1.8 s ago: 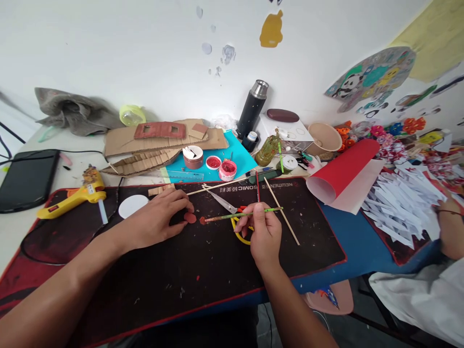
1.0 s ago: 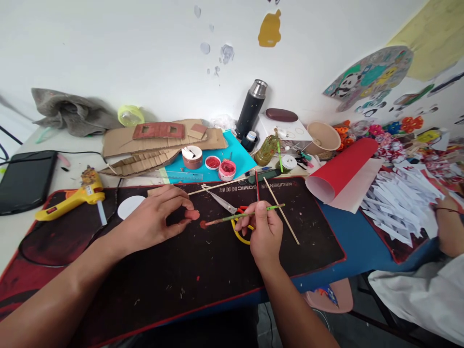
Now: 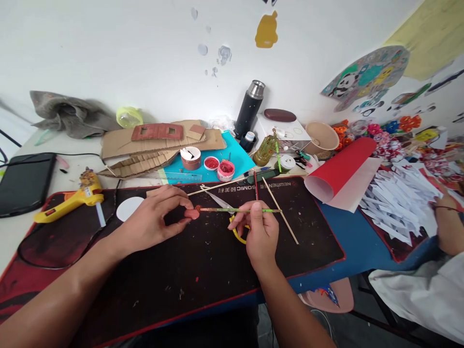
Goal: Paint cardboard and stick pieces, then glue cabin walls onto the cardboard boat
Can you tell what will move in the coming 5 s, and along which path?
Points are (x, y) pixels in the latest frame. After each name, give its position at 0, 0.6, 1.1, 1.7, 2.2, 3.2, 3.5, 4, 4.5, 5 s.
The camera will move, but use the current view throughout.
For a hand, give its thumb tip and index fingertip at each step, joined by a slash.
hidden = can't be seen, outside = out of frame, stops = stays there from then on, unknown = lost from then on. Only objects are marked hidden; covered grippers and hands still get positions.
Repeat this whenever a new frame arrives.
green-handled paintbrush: (239, 210) (242, 211) (241, 213) (240, 214) (235, 217) (238, 215) (238, 218) (251, 212) stops
small red oval cardboard piece: (192, 214) (191, 210) (190, 207) (190, 206) (189, 204) (189, 204) (190, 207) (194, 220) stops
left hand: (190, 215)/(193, 209) (189, 211)/(189, 206) (191, 207)/(187, 205) (194, 206)/(187, 207) (192, 204)/(187, 205) (193, 205)/(187, 206) (193, 208)/(188, 207) (193, 222)/(196, 218) (197, 230)/(193, 209) (194, 222)/(190, 220)
right hand: (258, 200)/(241, 211) (261, 202)/(243, 213) (258, 205)/(238, 216) (253, 211)/(232, 222) (246, 215)/(227, 224) (249, 213)/(230, 220) (253, 211)/(234, 220) (272, 204)/(257, 212) stops

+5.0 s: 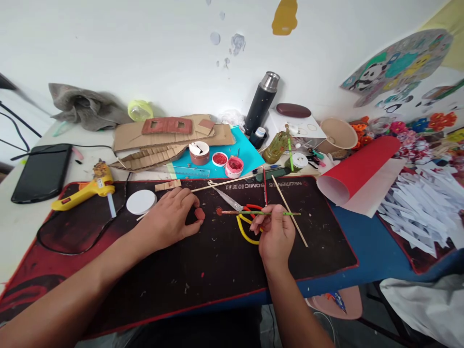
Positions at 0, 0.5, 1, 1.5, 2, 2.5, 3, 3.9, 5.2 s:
green-handled paintbrush: (257, 213) (257, 213) (256, 212) (250, 210) (248, 210) (246, 217) (257, 208) (284, 139) (278, 145)
small red oval cardboard piece: (199, 214) (190, 203) (194, 206) (200, 209) (200, 210) (199, 208) (200, 210) (203, 215) (203, 217)
left hand: (201, 218)/(197, 215) (191, 209)/(190, 199) (194, 212)/(194, 204) (196, 213)/(199, 206) (195, 214)/(200, 207) (196, 212)/(198, 207) (197, 214)/(200, 209) (199, 219)/(204, 212) (199, 220)/(204, 213)
right hand: (279, 204)/(263, 213) (278, 204)/(262, 213) (279, 204)/(262, 213) (271, 202)/(254, 211) (271, 204)/(253, 213) (269, 206)/(251, 217) (278, 199)/(259, 207) (285, 144)/(276, 139) (288, 149)/(273, 148)

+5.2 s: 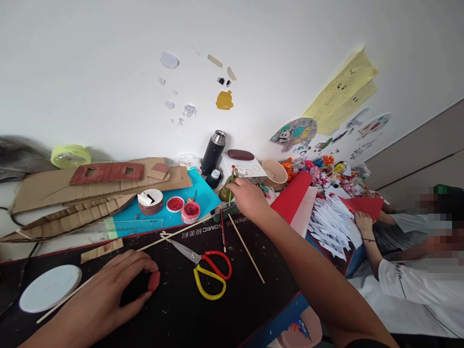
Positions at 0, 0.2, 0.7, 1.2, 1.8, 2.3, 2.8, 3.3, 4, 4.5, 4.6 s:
small red oval cardboard piece: (154, 281) (154, 280) (155, 280) (149, 284) (142, 289) stops
short wooden stick: (68, 297) (68, 297) (68, 297) (68, 297) (68, 297) (68, 297) (90, 278) (112, 259) (139, 273) (155, 268) (155, 265)
left hand: (147, 288)/(155, 277) (147, 287)/(155, 275) (148, 287)/(156, 276) (138, 294)/(147, 288) (135, 303)/(152, 286) (62, 244)/(45, 266) (99, 276)/(90, 279) (121, 257)/(115, 270) (139, 264)/(138, 262) (146, 278)/(140, 283) (145, 271)/(136, 281)
right hand: (239, 191)/(227, 189) (238, 191)/(227, 187) (223, 202)/(216, 199) (181, 270)/(170, 271) (182, 269)/(172, 270) (189, 265)/(180, 264) (189, 265)/(180, 265) (185, 266)/(175, 266) (158, 252)/(160, 261) (172, 249)/(176, 264) (171, 250)/(172, 265)

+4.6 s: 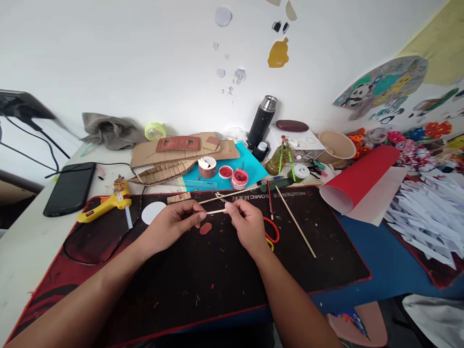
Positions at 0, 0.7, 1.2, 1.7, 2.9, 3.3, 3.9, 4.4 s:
short wooden stick: (215, 212) (206, 206) (211, 207) (211, 208) (206, 200) stops
left hand: (208, 213)/(201, 221) (197, 197)/(188, 210) (202, 206)/(199, 211) (200, 207)/(199, 207) (194, 201)/(192, 206) stops
right hand: (226, 203)/(226, 217) (223, 204)/(220, 211) (224, 205)/(222, 210) (222, 207)/(219, 212) (308, 190)/(299, 195) (299, 186)/(298, 178) (286, 173)/(285, 158) (293, 172)/(286, 160)

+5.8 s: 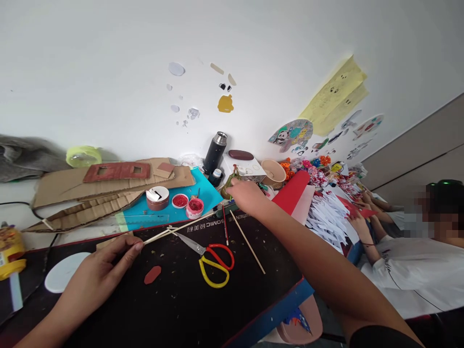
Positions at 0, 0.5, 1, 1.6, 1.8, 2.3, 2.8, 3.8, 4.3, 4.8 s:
green-handled paintbrush: (233, 183) (226, 178) (192, 175) (178, 179) (174, 182) (177, 183) (192, 180) (190, 184) stops
right hand: (239, 195)/(232, 198) (230, 181)/(219, 181) (195, 166)/(197, 170) (173, 173)/(175, 180) (165, 176)/(167, 183) (171, 175)/(175, 185) (194, 168)/(193, 178) (195, 174)/(193, 181) (192, 175)/(189, 181) (192, 178)/(188, 182)

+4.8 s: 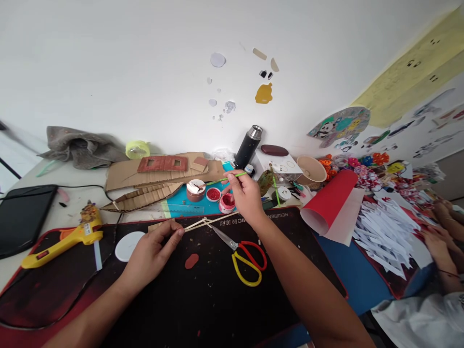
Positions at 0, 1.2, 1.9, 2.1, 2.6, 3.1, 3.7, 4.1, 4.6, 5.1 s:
green-handled paintbrush: (223, 179) (235, 183) (224, 181) (222, 182) (221, 185) (243, 194) (235, 218) (230, 224) (230, 221) (226, 227)
short wooden stick: (194, 227) (193, 228) (194, 228) (193, 228) (194, 227) (189, 220) (175, 214) (179, 217) (180, 218) (182, 217)
left hand: (183, 228)/(180, 238) (183, 229)/(180, 237) (183, 229)/(179, 238) (183, 229)/(179, 238) (183, 229)/(180, 237) (183, 225)/(175, 238) (177, 220)/(176, 227) (182, 229)/(182, 235) (183, 230)/(183, 238) (183, 230)/(186, 237)
right hand: (229, 173)/(224, 177) (246, 175)/(241, 180) (228, 175)/(223, 181) (225, 179)/(220, 182) (223, 183)/(216, 185) (260, 190)/(250, 193) (251, 210)/(238, 213) (243, 220)/(228, 223) stops

